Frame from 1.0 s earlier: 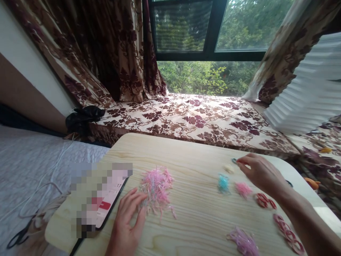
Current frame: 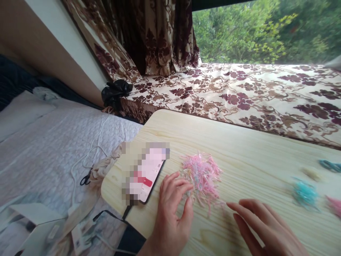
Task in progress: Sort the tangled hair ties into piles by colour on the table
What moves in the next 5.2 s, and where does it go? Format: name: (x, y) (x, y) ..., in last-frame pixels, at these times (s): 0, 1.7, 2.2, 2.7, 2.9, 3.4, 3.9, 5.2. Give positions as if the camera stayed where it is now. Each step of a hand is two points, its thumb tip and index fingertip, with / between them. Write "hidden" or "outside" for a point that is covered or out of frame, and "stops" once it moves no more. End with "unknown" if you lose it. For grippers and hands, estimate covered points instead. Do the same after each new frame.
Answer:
small lilac hair tie: (223, 208) (223, 208) (223, 208) (214, 217) (217, 222) (287, 249) outside hidden
left hand: (186, 196)/(194, 188) (186, 197)/(192, 185) (186, 198)/(194, 189) (186, 197)/(194, 188) (186, 197)/(194, 188) (187, 196)/(194, 188) (187, 195)/(189, 184) (185, 195)/(192, 185)

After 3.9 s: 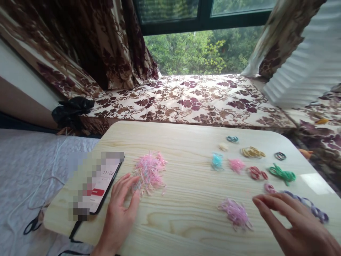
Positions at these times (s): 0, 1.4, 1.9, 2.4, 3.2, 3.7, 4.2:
small pink hair tie: (163, 192) (163, 192) (163, 192) (165, 198) (216, 184) (248, 175) (242, 169)
right hand: (256, 206)/(255, 200) (169, 190)/(167, 187) (168, 193)/(164, 189) (169, 197)/(167, 192) unknown

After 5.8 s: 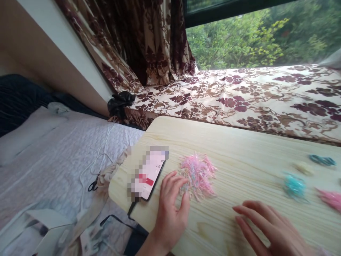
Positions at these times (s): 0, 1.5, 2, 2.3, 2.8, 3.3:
small translucent pale purple hair tie: hidden (238, 207) (275, 230) (306, 249) outside hidden

